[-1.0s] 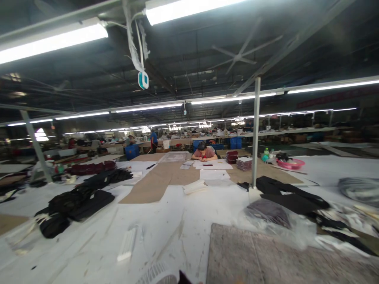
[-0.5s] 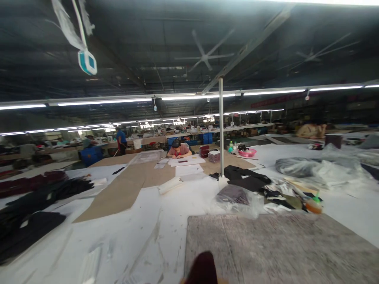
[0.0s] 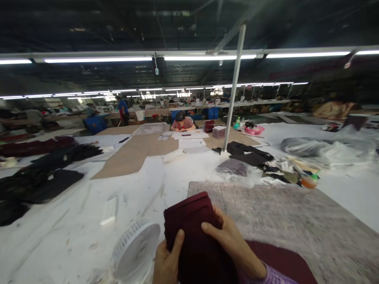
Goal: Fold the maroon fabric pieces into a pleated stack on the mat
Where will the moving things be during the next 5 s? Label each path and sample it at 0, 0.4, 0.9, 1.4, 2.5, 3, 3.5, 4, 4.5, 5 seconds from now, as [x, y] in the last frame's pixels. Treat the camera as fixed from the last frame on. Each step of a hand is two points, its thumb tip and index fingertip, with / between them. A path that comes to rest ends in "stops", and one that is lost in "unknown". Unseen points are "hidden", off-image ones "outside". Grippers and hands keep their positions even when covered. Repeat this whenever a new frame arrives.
stack of maroon fabric pieces: [194, 237] [206, 242] [209, 244] [213, 247] [208, 236] stops
left hand: [185, 231]/[189, 228] [191, 232]/[185, 211] [194, 227]/[185, 206] [194, 225]/[199, 210] [205, 237]/[196, 208] [203, 232]/[198, 210] [202, 235]/[201, 217] [203, 233]/[196, 210] [202, 237]/[199, 216] [201, 237]/[199, 219]
right hand: [201, 225]/[199, 213] [215, 219]/[224, 192] [227, 234]/[225, 219] [227, 239]/[223, 236] [220, 227]/[220, 232] [218, 227]/[220, 231] [220, 229]/[218, 219] [215, 217]/[217, 222] [219, 225]/[218, 210] [220, 225]/[221, 215]

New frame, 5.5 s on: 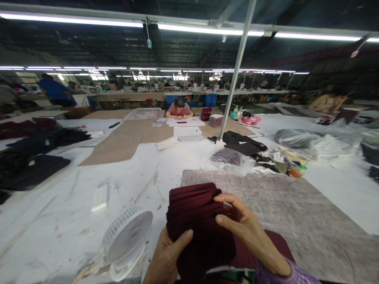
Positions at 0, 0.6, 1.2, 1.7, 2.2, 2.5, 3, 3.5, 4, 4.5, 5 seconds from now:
stack of maroon fabric pieces: [199, 226] [199, 230] [204, 235] [202, 233] [197, 227] [200, 225] [200, 231] [199, 234] [200, 232] [203, 242] [196, 231]
left hand: [193, 228]/[190, 210] [195, 233]/[196, 217] [201, 241]/[203, 221] [202, 233]/[203, 219] [188, 223]/[187, 202] [193, 225]/[191, 203] [173, 215]/[181, 199] [171, 213]/[182, 202] [192, 238]/[185, 206] [202, 239]/[203, 217] [187, 231]/[184, 206]
right hand: [216, 217]/[215, 202] [216, 221]/[213, 205] [217, 224]/[214, 221] [219, 221]/[217, 230] [217, 253]/[209, 239] [216, 224]/[213, 225] [212, 225]/[214, 229] [214, 228]/[214, 234] [213, 226]/[213, 231] [199, 227]/[199, 219] [207, 230]/[207, 236]

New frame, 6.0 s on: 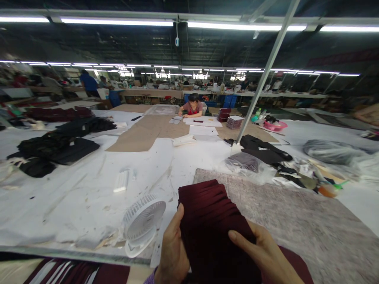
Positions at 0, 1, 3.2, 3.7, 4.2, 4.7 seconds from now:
stack of maroon fabric pieces: [214, 230] [214, 229] [290, 269] [295, 276] [301, 276] [299, 273]
left hand: [182, 204]/[186, 189] [204, 225]/[199, 201] outside/[274, 283] outside/[287, 267] outside/[290, 271] outside/[287, 265]
right hand: [229, 232]/[224, 232] [224, 224]/[225, 203] [288, 245]/[288, 247] [288, 249]/[288, 248] unknown

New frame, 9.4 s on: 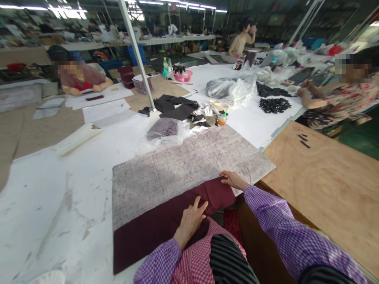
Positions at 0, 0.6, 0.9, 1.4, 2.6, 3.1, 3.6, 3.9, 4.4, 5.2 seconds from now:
stack of maroon fabric pieces: [214, 198] [214, 198] [214, 198] [214, 198] [183, 226] [163, 242] [164, 229] [161, 220] [125, 223] outside
left hand: [203, 216]/[207, 203] [203, 217]/[208, 202] [203, 217]/[207, 203] [203, 217]/[207, 203] [174, 230]/[176, 219] [152, 242]/[153, 229] [151, 216]/[151, 212] [136, 203]/[138, 195] [90, 220]/[106, 205] outside
right hand: [221, 180]/[221, 176] [223, 183]/[222, 178] [223, 183]/[221, 178] [224, 184]/[218, 176] [200, 193]/[200, 181] [178, 206]/[176, 193] [212, 182]/[216, 172] [217, 176]/[221, 167] [139, 236]/[147, 186] outside/[85, 272]

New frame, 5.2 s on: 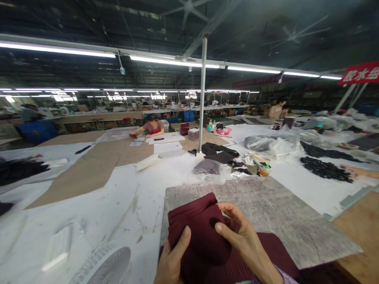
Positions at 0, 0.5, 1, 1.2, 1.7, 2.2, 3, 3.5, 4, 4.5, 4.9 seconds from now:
stack of maroon fabric pieces: [198, 235] [191, 238] [191, 236] [188, 234] [186, 234] [186, 234] [191, 239] [193, 240] [196, 239] [195, 243] [195, 244]
left hand: [187, 236]/[183, 224] [179, 223]/[184, 211] [183, 225]/[185, 209] [180, 223]/[186, 211] [181, 224]/[186, 214] [179, 224]/[177, 207] [185, 229]/[188, 214] [188, 229]/[191, 214] [189, 229]/[191, 217] [191, 234]/[196, 227] [190, 238]/[196, 232]
right hand: [216, 224]/[216, 212] [204, 225]/[213, 232] [204, 224]/[215, 232] [204, 226]/[209, 225] [200, 226]/[199, 223] [203, 227]/[207, 236] [209, 227]/[207, 205] [206, 224]/[201, 219] [204, 220]/[205, 222] [211, 229]/[206, 214] [213, 234]/[210, 223]

